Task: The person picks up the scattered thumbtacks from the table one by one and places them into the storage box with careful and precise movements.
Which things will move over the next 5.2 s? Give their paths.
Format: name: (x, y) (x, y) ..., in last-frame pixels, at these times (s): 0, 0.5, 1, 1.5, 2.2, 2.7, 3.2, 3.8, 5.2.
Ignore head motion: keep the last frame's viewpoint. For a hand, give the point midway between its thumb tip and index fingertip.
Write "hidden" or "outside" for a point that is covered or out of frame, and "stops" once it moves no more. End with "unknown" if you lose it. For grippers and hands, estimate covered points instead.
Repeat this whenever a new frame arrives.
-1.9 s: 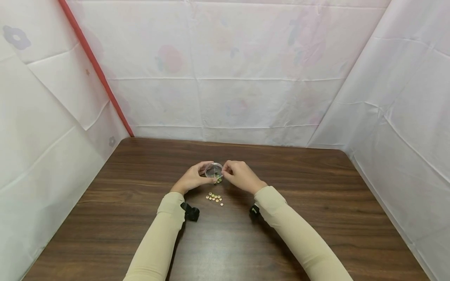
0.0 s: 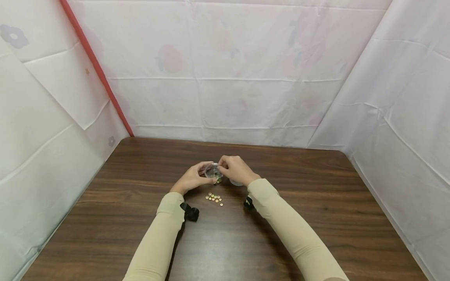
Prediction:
gold thumbtack: (221, 205) (221, 205) (221, 205) (221, 205) (222, 205) (221, 205) (221, 204) (222, 189) (219, 168)
right hand: (212, 168) (214, 173) (216, 183) (216, 198) (215, 206) (216, 206) (215, 204) (216, 190) (213, 169)

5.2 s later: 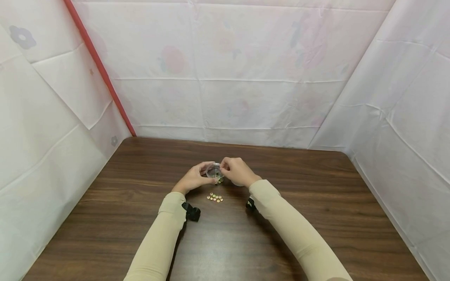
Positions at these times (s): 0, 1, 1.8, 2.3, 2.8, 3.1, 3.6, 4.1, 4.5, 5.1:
gold thumbtack: (221, 200) (221, 200) (221, 200) (221, 200) (221, 200) (221, 200) (222, 200) (222, 200) (222, 198) (223, 178)
right hand: (214, 170) (214, 169) (216, 175) (216, 185) unknown

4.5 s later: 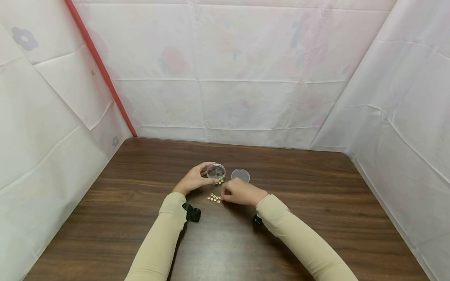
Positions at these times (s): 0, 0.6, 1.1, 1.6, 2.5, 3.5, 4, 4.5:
gold thumbtack: (222, 198) (224, 179) (221, 172) (219, 171) hidden hidden hidden hidden
right hand: (216, 199) (217, 180) (215, 173) (212, 171) (210, 170) (213, 182) (213, 194) (214, 198)

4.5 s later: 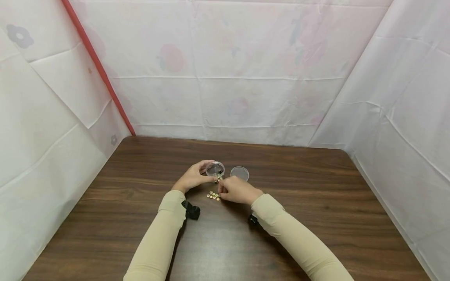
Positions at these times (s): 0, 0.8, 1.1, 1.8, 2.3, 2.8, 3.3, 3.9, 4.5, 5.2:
gold thumbtack: (220, 195) (220, 195) (220, 193) (220, 180) (220, 171) (218, 168) (217, 168) hidden hidden hidden
right hand: (213, 196) (214, 196) (214, 194) (214, 180) (215, 171) (213, 168) (211, 168) (211, 169) (213, 183) (212, 200)

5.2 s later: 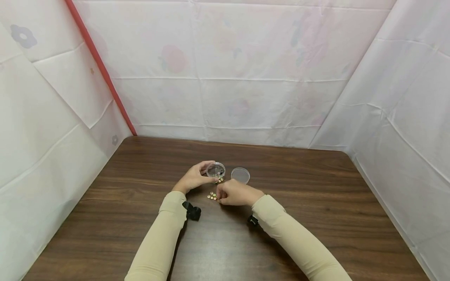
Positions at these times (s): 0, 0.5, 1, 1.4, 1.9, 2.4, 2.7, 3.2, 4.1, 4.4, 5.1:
gold thumbtack: (219, 201) (218, 200) (218, 199) (218, 198) (220, 188) (220, 173) (219, 170) (217, 167) hidden hidden hidden
right hand: (213, 201) (212, 201) (212, 200) (212, 199) (213, 189) (213, 174) (212, 171) (211, 168) (209, 169) (210, 176) (211, 193)

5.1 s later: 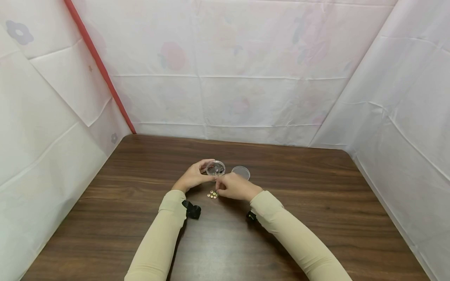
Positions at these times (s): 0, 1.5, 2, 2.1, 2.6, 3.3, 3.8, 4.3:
gold thumbtack: (217, 194) (218, 193) (219, 188) (219, 186) (218, 173) (216, 167) (215, 167) hidden
right hand: (211, 192) (211, 193) (212, 188) (212, 186) (212, 174) (210, 167) stops

